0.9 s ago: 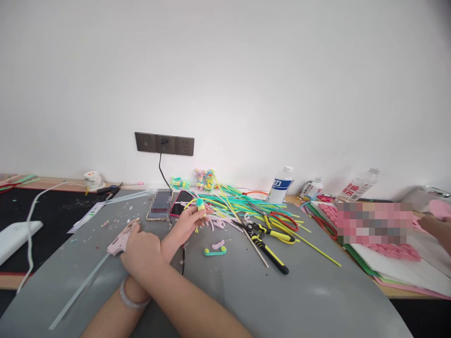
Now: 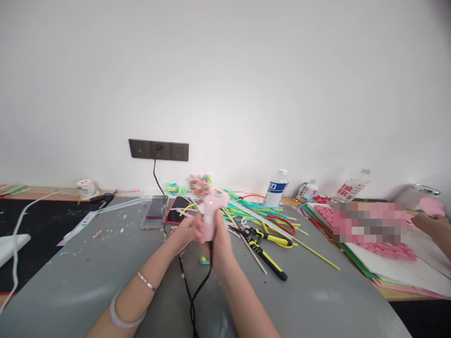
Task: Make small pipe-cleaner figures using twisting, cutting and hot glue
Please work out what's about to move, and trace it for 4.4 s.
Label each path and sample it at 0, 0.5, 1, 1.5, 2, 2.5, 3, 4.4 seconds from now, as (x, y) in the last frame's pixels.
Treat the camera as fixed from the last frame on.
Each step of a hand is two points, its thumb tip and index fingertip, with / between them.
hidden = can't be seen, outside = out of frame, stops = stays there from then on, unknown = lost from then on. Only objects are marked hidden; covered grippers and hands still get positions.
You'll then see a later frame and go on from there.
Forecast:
pink hot glue gun: (210, 204) (254, 234) (242, 237) stops
small yellow and teal pipe-cleaner figure: (203, 217) (206, 220) (210, 222) (212, 226) (212, 227) (212, 226) stops
left hand: (205, 217)/(208, 216) (213, 226)/(213, 225) (216, 231)/(215, 235) stops
right hand: (215, 208)/(191, 205) (246, 238)/(239, 236) (237, 241)/(228, 243) (235, 243)/(226, 245) (233, 244)/(225, 247) (234, 245)/(227, 249) stops

